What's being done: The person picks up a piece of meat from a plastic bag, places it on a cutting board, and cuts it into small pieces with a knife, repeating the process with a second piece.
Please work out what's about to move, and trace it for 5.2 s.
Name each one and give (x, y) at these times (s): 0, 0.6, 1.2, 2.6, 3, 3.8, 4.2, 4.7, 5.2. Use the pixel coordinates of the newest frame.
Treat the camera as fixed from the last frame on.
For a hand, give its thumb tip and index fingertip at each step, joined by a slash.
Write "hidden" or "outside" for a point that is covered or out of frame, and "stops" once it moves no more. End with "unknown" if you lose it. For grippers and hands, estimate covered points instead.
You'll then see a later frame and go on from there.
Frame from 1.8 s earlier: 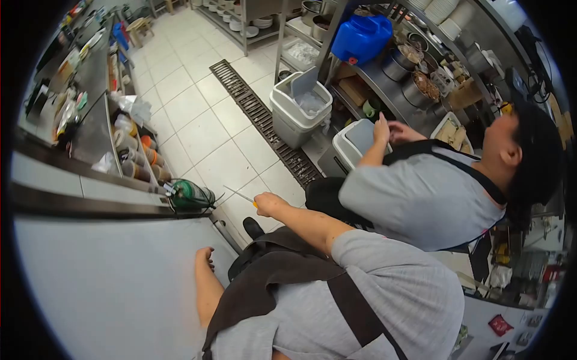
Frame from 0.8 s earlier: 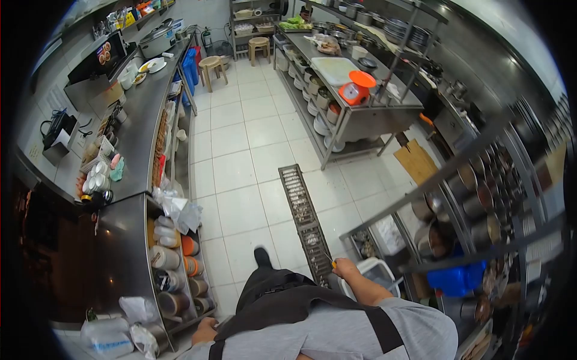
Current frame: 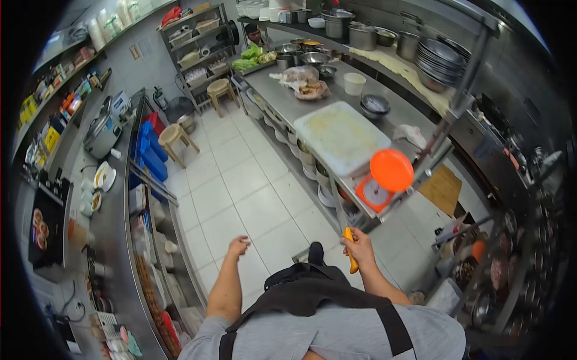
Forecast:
long knife with yellow handle: (344, 223) (337, 141) (336, 134) (333, 132) (332, 130) (333, 126) (334, 125) (333, 125) (339, 128)
long browned strip of meat: (312, 86) (312, 86) hidden (331, 130) (331, 129) (331, 125) stops
left hand: (249, 243)/(248, 237) (279, 104)/(279, 103) (314, 88)/(313, 87) (327, 118)/(330, 116) (327, 119)/(330, 116) (326, 116)/(330, 113) stops
right hand: (341, 240)/(346, 230) (334, 157)/(340, 151) (329, 150)/(337, 145) (333, 137)/(334, 146) (332, 134)/(335, 143) (332, 132)/(335, 139) (333, 130)/(337, 136) (330, 130)/(333, 138) (338, 133)/(339, 142)

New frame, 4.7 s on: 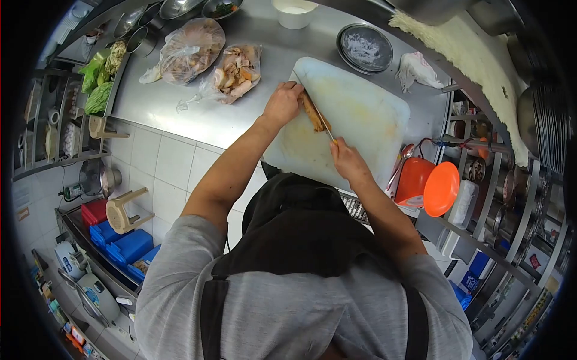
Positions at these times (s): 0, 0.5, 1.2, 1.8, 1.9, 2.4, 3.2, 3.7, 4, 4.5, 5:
long knife with yellow handle: (324, 123) (340, 129) (336, 141) (335, 146) (335, 146) (336, 143) (333, 141) (334, 147) stops
long browned strip of meat: (312, 112) (312, 113) (324, 135) (326, 133) stops
left hand: (297, 100)/(301, 90) (303, 108)/(306, 96) (313, 105)/(311, 97) (337, 93)/(329, 94) (335, 94)/(328, 95) (335, 88)/(327, 89) (318, 133)/(314, 119) (318, 94)/(316, 88) (331, 92)/(326, 91) (327, 85)/(320, 86) (319, 129)/(326, 123)
right hand: (331, 145)/(337, 146) (350, 149)/(351, 153) (347, 165)/(350, 165) (345, 168)/(350, 167) (346, 168)/(351, 166) (348, 164)/(352, 163) (346, 164)/(348, 167) (344, 170)/(347, 168) (344, 169)/(347, 168) (340, 166)/(344, 167) (342, 165)/(346, 166)

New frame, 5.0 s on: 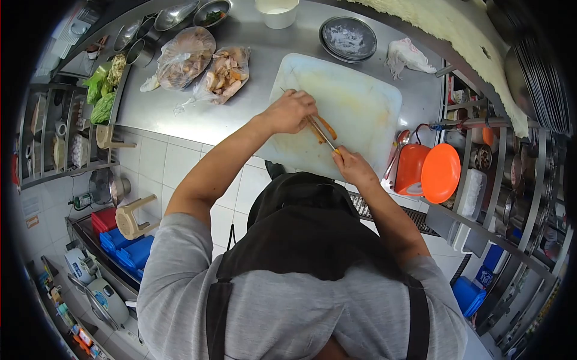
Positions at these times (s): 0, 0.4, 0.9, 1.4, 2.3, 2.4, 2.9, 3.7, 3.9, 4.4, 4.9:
long knife with yellow handle: (325, 137) (324, 139) (325, 138) (336, 138) (349, 145) (350, 143) (336, 124) (337, 128) (331, 127) (326, 125) (322, 125)
long browned strip of meat: (319, 127) (323, 128) (324, 126) (314, 116) (328, 124) stops
left hand: (306, 120)/(313, 114) (308, 127)/(317, 123) (310, 127)/(318, 119) (316, 132)/(319, 127) (326, 130)/(325, 121) (326, 131)/(327, 124) (326, 129)/(329, 124) (320, 130)/(323, 123) (321, 130)/(323, 123) (317, 131)/(320, 124) (314, 133)/(318, 125)
right hand: (333, 154)/(339, 156) (333, 157)/(340, 157) (334, 158)/(341, 158) (347, 153)/(345, 165) (357, 168)/(357, 169) (357, 167)/(358, 167) (345, 146)/(348, 148) (347, 150)/(349, 153) (341, 148)/(344, 150) (335, 146)/(340, 149) (331, 147)/(336, 150)

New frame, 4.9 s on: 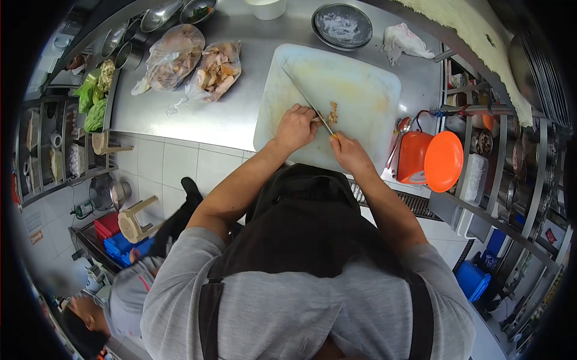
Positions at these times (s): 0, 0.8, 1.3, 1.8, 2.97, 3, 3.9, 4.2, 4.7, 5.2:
long knife with yellow handle: (320, 116) (320, 122) (318, 124) (316, 127) (302, 126) (300, 125) (300, 125) (298, 134) (296, 126) (302, 117)
long browned strip of meat: (328, 116) (323, 119) (324, 121) (322, 123) (323, 122) (322, 122) (316, 125) (315, 126) (318, 125) (322, 121)
left hand: (312, 125)/(315, 116) (304, 128)/(305, 121) (303, 127)/(304, 121) (301, 131)/(300, 124) (293, 131)/(292, 127) (293, 130)/(291, 126) (284, 133)/(286, 129) (284, 131)/(285, 130) (293, 138)/(290, 127) (292, 141)/(288, 128)
right hand: (330, 139)/(335, 141) (333, 144)/(337, 146) (331, 147)/(336, 147) (328, 150)/(333, 149) (315, 149)/(320, 148) (312, 147)/(318, 146) (313, 146)/(318, 147) (310, 154)/(316, 154) (308, 144)/(314, 146) (311, 141)/(318, 141)

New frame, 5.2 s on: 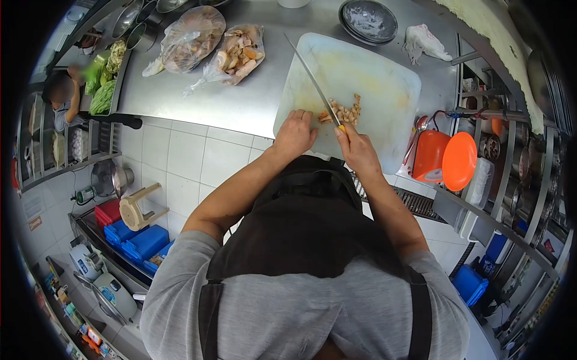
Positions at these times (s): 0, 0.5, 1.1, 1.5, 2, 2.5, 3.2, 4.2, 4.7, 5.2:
long knife with yellow handle: (328, 106) (325, 107) (322, 123) (337, 113) (338, 114) (346, 122) (345, 123) (331, 107) (326, 100) (372, 118)
short pale chunk of meat: hidden hidden hidden hidden (236, 54) (322, 105) (319, 100) (316, 98) (315, 96) (325, 97)
left hand: (314, 130)/(312, 116) (314, 129)/(312, 118) (268, 81)/(276, 71) (257, 54)/(255, 51) (239, 47)/(242, 42) (313, 106)/(320, 95) (313, 102)/(313, 96) (313, 100)/(312, 92) (308, 100)/(311, 92) (320, 100)/(325, 95)
right hand: (337, 131)/(342, 131) (335, 132)/(339, 132) (336, 143)/(339, 145) (350, 136)/(351, 141) (349, 137)/(351, 141) (358, 141)/(357, 148) (360, 147)/(362, 144) (344, 124)/(349, 127) (336, 117)/(339, 119) (381, 142)/(379, 145)

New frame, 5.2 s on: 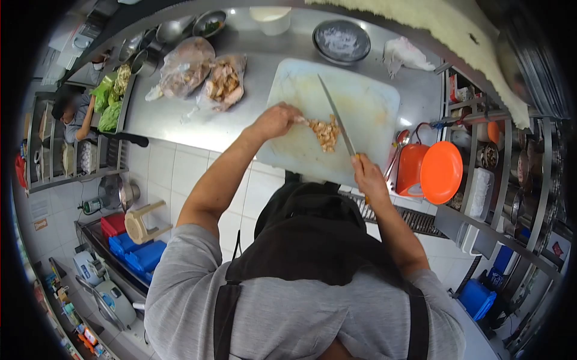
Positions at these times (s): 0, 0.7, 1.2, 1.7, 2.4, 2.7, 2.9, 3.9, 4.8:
long knife with yellow handle: (345, 137) (320, 141) (320, 140) (314, 141) (307, 146) (299, 131) (299, 136) (295, 130) (299, 133)
short pale chunk of meat: (300, 120) (297, 132) (291, 125) (296, 131) (296, 137) (295, 135) stops
left hand: (296, 122)/(301, 117) (295, 136)/(290, 128) (281, 123)/(286, 109) (286, 134)/(295, 120) (289, 137)/(292, 131) (289, 136)/(291, 130) (289, 136)/(290, 131) (286, 134)/(286, 132) (283, 134)/(287, 131)
right hand: (354, 159)/(355, 162) (324, 162)/(330, 164) (325, 163)/(330, 165) (321, 165)/(326, 168) (315, 168)/(322, 169) (306, 154)/(313, 155) (308, 158)/(315, 160) (300, 151)/(307, 153) (305, 156)/(310, 158)

